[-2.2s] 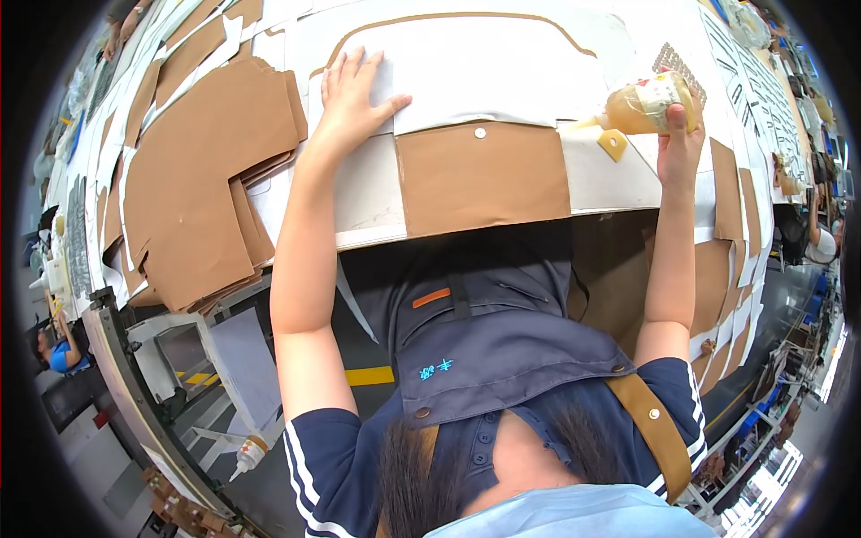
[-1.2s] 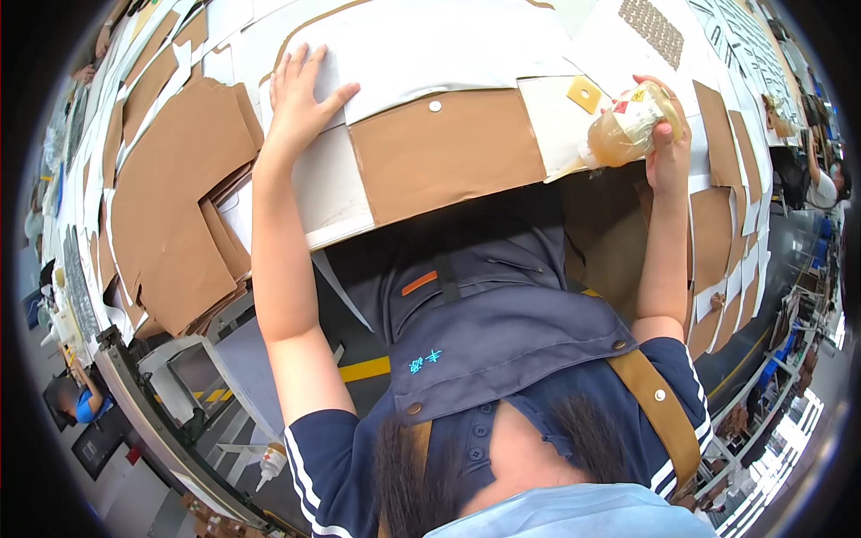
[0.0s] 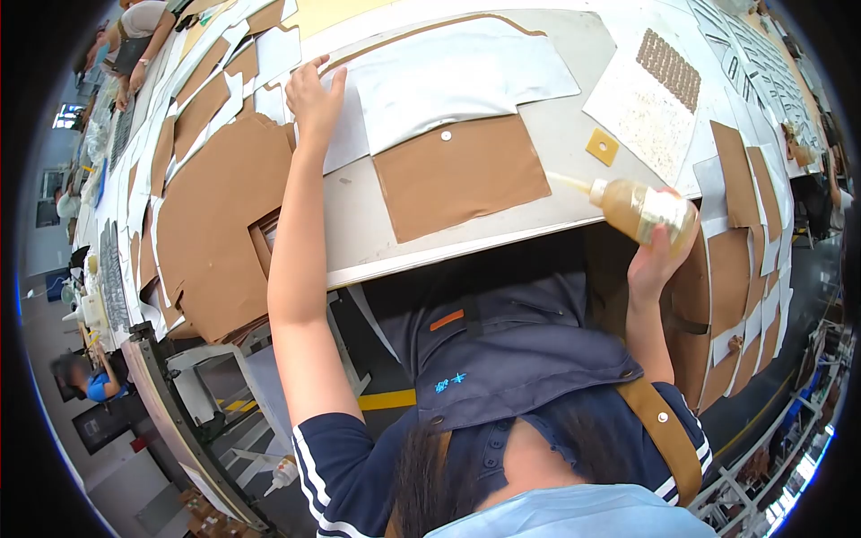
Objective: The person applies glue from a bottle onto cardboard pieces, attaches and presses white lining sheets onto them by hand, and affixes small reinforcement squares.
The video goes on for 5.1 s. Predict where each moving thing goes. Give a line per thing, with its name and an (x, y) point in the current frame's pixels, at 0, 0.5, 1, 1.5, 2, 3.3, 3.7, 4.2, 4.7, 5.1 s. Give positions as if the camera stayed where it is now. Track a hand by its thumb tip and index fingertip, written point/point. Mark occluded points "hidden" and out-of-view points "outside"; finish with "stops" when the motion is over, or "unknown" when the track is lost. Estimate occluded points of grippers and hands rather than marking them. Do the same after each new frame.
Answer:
amber glue squeeze bottle: (639, 211) (622, 242) (558, 262) (491, 279) (566, 155) (591, 3) stops
left hand: (342, 70)/(324, 58) (329, 86)/(325, 73) (330, 88)/(329, 73) (326, 91)/(325, 81) (332, 91)/(330, 79) (340, 87)/(341, 78) (340, 85)/(344, 75) (366, 91)/(356, 87) (346, 77)/(348, 68) (345, 70)/(353, 63)
right hand: (658, 221)/(680, 196) (628, 255)/(665, 230) (550, 282)/(608, 253) (484, 307)/(537, 264) (628, 159)/(580, 127) (601, 139)/(605, 119) (599, 170)/(608, 138) (584, 144)/(589, 112) (481, 61)/(478, 51) (500, 41)/(494, 48)

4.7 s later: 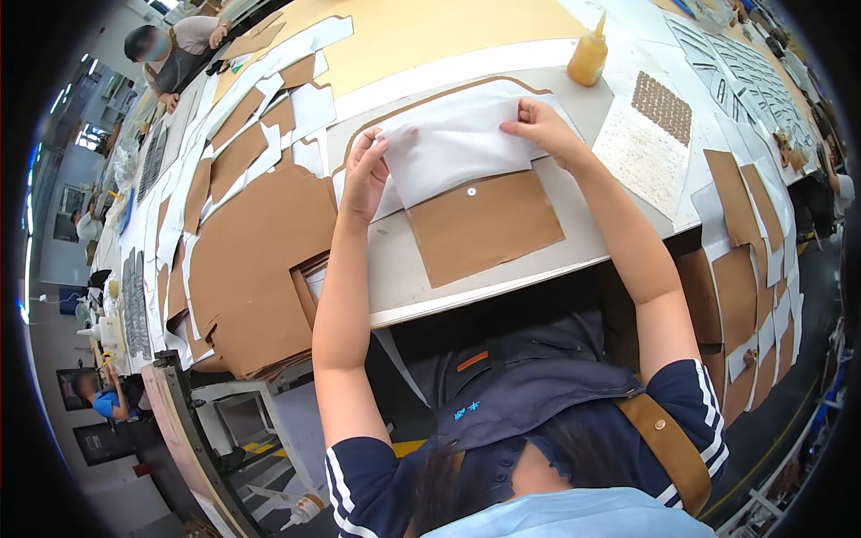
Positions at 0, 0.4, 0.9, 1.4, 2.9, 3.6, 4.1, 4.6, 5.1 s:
left hand: (384, 138)/(384, 129) (384, 132)/(389, 125) (381, 138)/(385, 139) (418, 148)/(422, 142) (390, 143)/(413, 161) (382, 142)/(397, 134) (402, 146)/(413, 137) (410, 148)/(421, 148) (395, 143)/(411, 145)
right hand: (498, 123)/(495, 112) (513, 104)/(508, 110) (524, 96)/(510, 98) (469, 109)/(463, 83) (477, 112)/(489, 112) (499, 103)/(508, 107) (424, 139)/(430, 134) (432, 123)/(438, 121) (477, 108)/(487, 108)

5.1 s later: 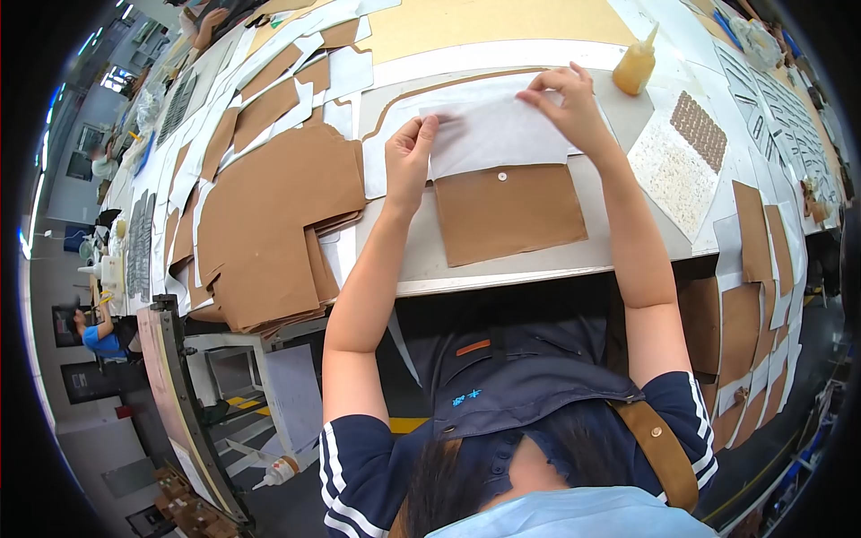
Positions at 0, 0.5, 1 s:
white lining sheet: (496, 134) (496, 133) (507, 160)
left hand: (434, 115)/(449, 121) (426, 117)/(441, 121) (439, 172)/(440, 164)
right hand: (521, 96)/(530, 98) (559, 91)/(556, 96) (588, 151)/(587, 148)

